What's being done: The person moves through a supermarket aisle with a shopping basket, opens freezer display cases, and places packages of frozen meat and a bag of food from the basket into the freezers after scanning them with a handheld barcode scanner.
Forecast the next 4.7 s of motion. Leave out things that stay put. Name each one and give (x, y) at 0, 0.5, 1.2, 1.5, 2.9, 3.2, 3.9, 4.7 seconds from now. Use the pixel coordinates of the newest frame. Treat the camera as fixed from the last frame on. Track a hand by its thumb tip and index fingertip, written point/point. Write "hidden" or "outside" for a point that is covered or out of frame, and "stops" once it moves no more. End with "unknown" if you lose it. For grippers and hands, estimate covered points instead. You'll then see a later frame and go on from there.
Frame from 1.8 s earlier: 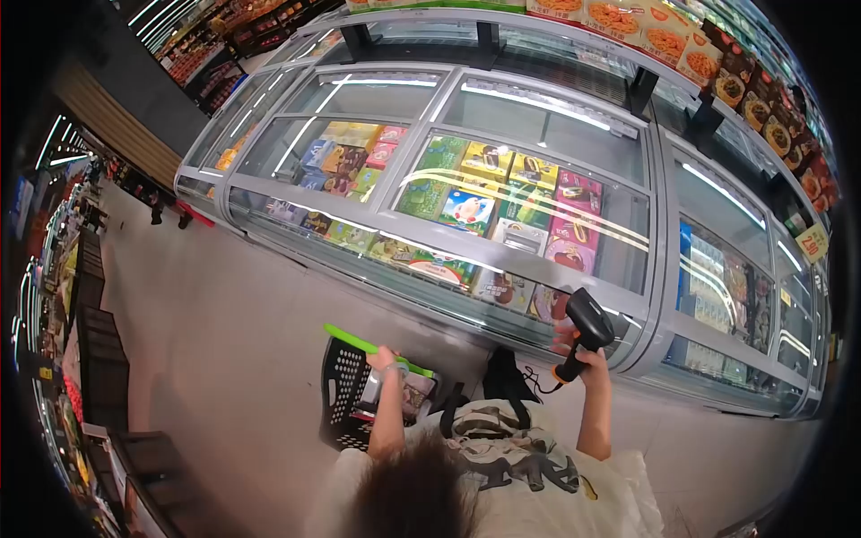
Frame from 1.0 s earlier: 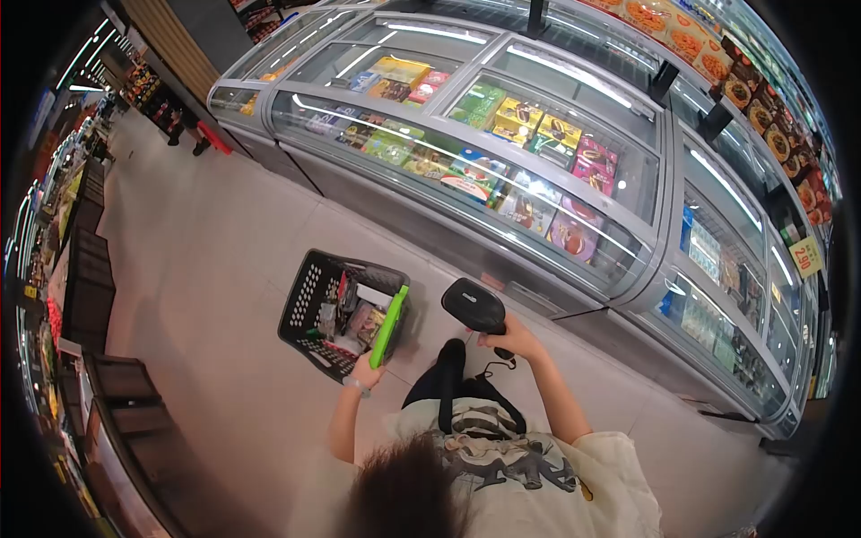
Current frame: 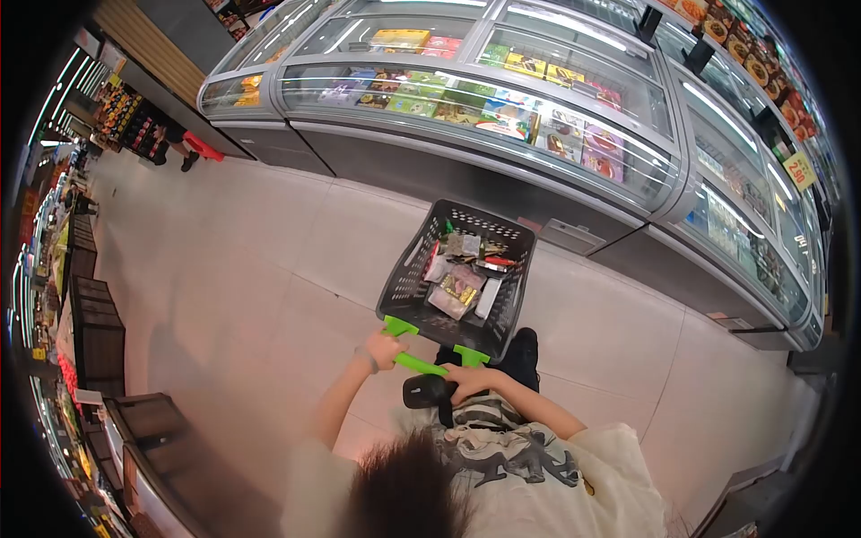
black shopping basket with green handle: (459, 280) (501, 277) (610, 274) (641, 278) (732, 300) (747, 314) (767, 338) (787, 360)
black handheld barcode scanner: (429, 394) (402, 319) (527, 259) (568, 259) (716, 306) (735, 318) (759, 343) (782, 365)
left hand: (390, 360)/(399, 354) (401, 268)/(409, 266) (542, 220)/(545, 223) (584, 223)/(584, 226) (705, 279)/(705, 282) (727, 293)/(727, 294) (753, 321)/(752, 321) (778, 348)/(776, 349)
right hand: (455, 405)/(438, 387) (408, 346)/(418, 321) (520, 287)/(532, 267) (562, 284)/(574, 266) (712, 300)/(712, 308) (732, 312)/(730, 318) (758, 337)/(754, 341) (782, 362)/(780, 366)

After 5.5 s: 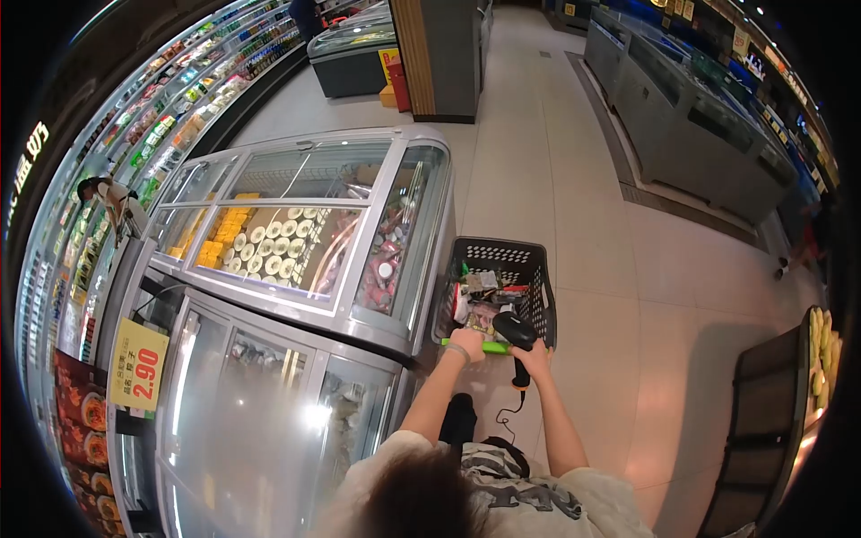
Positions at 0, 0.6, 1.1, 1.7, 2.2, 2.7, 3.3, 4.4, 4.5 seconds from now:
black shopping basket with green handle: (495, 292) (501, 184) (502, 133) (479, 97) (448, 84) (415, 80) (370, 83) (287, 102) (280, 104)
black handheld barcode scanner: (515, 335) (520, 210) (523, 153) (507, 104) (476, 83) (442, 73) (394, 71) (305, 94) (297, 95)
left hand: (477, 352)/(478, 344) (489, 231)/(489, 229) (503, 166)/(501, 165) (495, 123)/(489, 123) (470, 102)/(465, 104) (441, 90)/(436, 93) (398, 85)/(395, 87) (307, 104)/(305, 106) (299, 106)/(297, 108)
right hand: (506, 352)/(516, 342) (516, 220)/(519, 220) (522, 158)/(527, 160) (507, 106)/(506, 107) (478, 85)/(477, 88) (445, 75)/(443, 77) (398, 72)/(396, 73) (308, 94)/(308, 96) (300, 95)/(300, 97)

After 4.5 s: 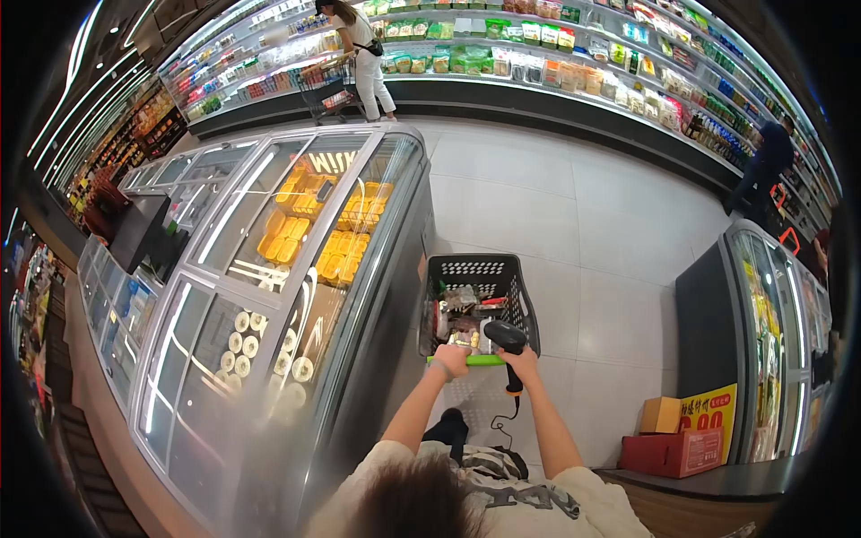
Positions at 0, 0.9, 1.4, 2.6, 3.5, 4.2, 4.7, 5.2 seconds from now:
black shopping basket with green handle: (476, 307) (471, 184) (467, 151) (451, 100) (413, 102) (371, 103) (337, 99) (307, 104)
black handheld barcode scanner: (507, 342) (487, 208) (479, 171) (483, 110) (447, 82) (400, 86) (358, 92) (324, 96)
left hand: (463, 367)/(465, 359) (462, 232)/(459, 225) (455, 190)/(453, 189) (467, 125)/(465, 126) (455, 107)/(450, 100) (412, 104)/(406, 99) (362, 109)/(355, 108) (326, 113)/(319, 112)
right hand: (501, 354)/(504, 349) (486, 218)/(489, 217) (476, 178)/(482, 181) (482, 113)/(481, 113) (447, 83)/(447, 85) (403, 87)/(403, 88) (361, 93)/(360, 94) (327, 97)/(326, 98)

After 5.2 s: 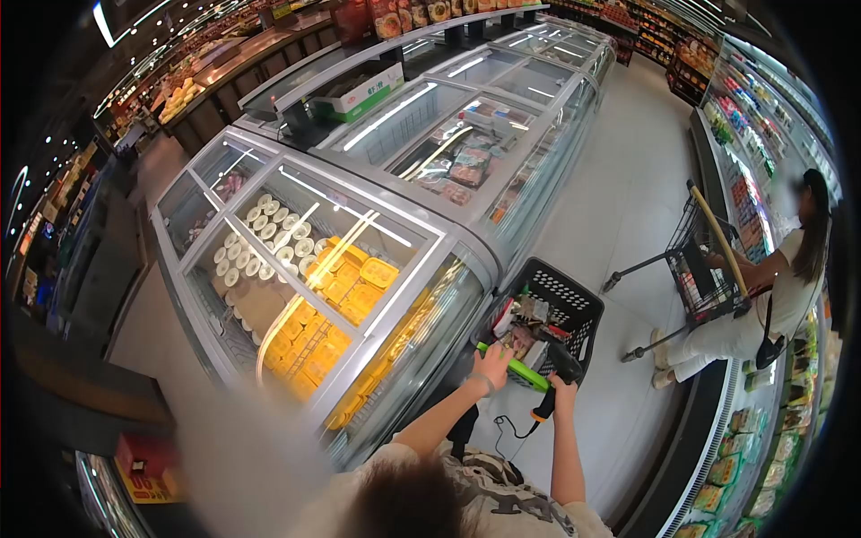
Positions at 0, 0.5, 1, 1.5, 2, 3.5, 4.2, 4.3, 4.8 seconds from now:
black shopping basket with green handle: (541, 323) (570, 264) (588, 219) (594, 191) (598, 174) (588, 153) stops
black handheld barcode scanner: (562, 369) (601, 287) (623, 230) (630, 189) (634, 166) (496, 123) (439, 103) (437, 103) (467, 105)
sliding glass freezer lid: (464, 152) (464, 152) (464, 152) (464, 152) (464, 152) (471, 150) (415, 136) (413, 136) (426, 132)
left hand: (502, 372)/(510, 355) (549, 299)/(556, 277) (582, 239)/(585, 222) (595, 203)/(597, 189) (601, 182)/(603, 169) (504, 143)/(492, 140) (439, 122)/(428, 123) (436, 122)/(426, 123) (443, 123)/(440, 123)
right hand: (551, 377)/(554, 373) (597, 293)/(596, 292) (619, 234)/(619, 234) (627, 191)/(627, 192) (630, 167)/(630, 169) (510, 134)/(499, 118) (446, 115)/(443, 103) (443, 115)/(441, 103) (477, 111)/(468, 103)

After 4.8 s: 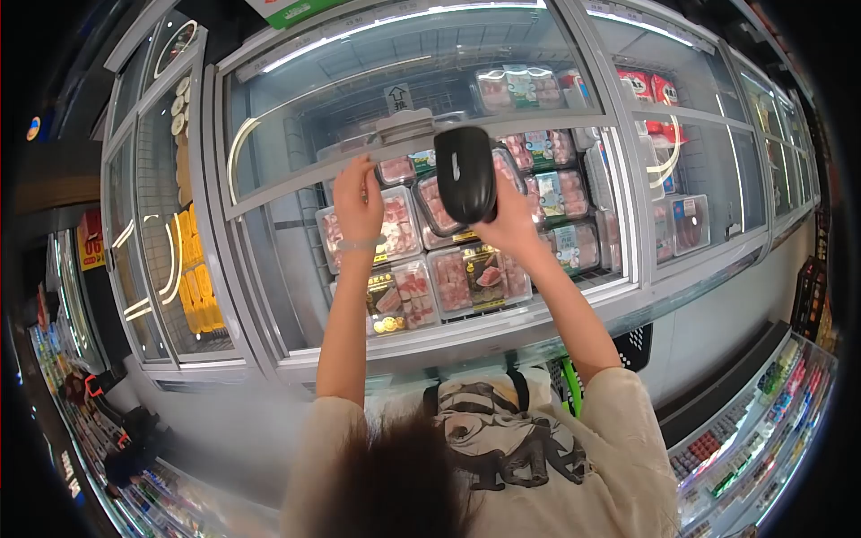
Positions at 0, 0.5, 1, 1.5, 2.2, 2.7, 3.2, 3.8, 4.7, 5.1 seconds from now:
black handheld barcode scanner: (465, 175) (535, 164) (537, 182) (584, 182) (591, 213) (584, 187) (551, 173) (542, 181) (458, 123) (522, 151)
black tray of meat rolls with light blue label: (460, 202) (471, 191) (481, 197) (533, 198) (549, 230) (533, 201) (551, 219) (571, 243) stops
black tray of meat rolls with light blue label: (418, 161) (418, 161) (418, 161) (418, 161) (418, 161) (418, 161) (418, 161) (418, 161) (421, 142) (450, 156)
left hand: (373, 175)/(373, 165) (441, 204)/(423, 212) (463, 197)/(433, 194) (511, 211)/(488, 198) (527, 236)/(502, 224) (509, 201)/(482, 183) (538, 227)/(518, 199) (548, 259)/(542, 256) (340, 210)/(340, 213) (406, 192)/(401, 193)
right hand: (467, 213)/(475, 169) (527, 174)/(529, 169) (530, 168)/(530, 166) (579, 185)/(580, 184) (588, 213)/(589, 220) (582, 188)/(577, 187) (549, 187)/(551, 182) (544, 193)/(543, 192) (464, 148)/(460, 135) (508, 157)/(508, 153)

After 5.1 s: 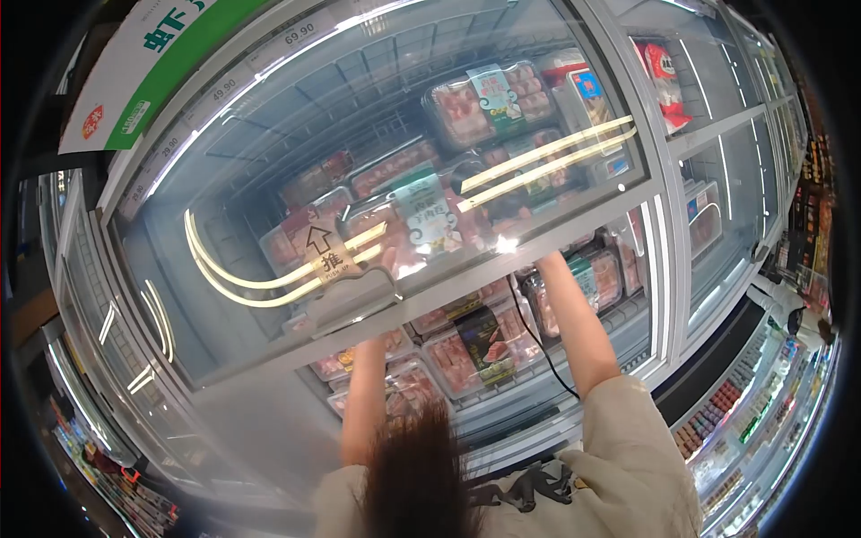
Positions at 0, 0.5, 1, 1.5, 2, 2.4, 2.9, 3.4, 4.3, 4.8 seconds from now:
black shopping basket with green handle: (606, 439) (606, 439) (606, 439) (606, 439) (606, 439) (606, 439) (641, 431) (601, 441) (515, 396) (515, 396)
black handheld barcode scanner: (518, 204) (595, 251) (569, 259) (570, 391) outside (664, 532) (676, 505) (677, 489) (616, 443) (621, 421)
black tray of meat rolls with light blue label: (422, 219) (531, 264) (542, 258) (576, 272) (576, 272) (576, 272) (576, 272) hidden hidden hidden
left hand: (379, 280)/(373, 277) (535, 270)/(507, 258) (512, 274)/(494, 258) (453, 388)/(444, 366) (464, 522)/(462, 507) (585, 492)/(581, 482) (611, 466)/(606, 469) (547, 508)/(544, 511) (545, 397)/(525, 397) (549, 378)/(526, 377)
right hand: (502, 221)/(499, 206) (587, 240)/(589, 228) (559, 244)/(563, 223) (578, 418)/(586, 386) outside outside/(656, 532) (668, 513)/(668, 510) (670, 499)/(670, 496) (612, 455)/(612, 451) (619, 434)/(619, 429)

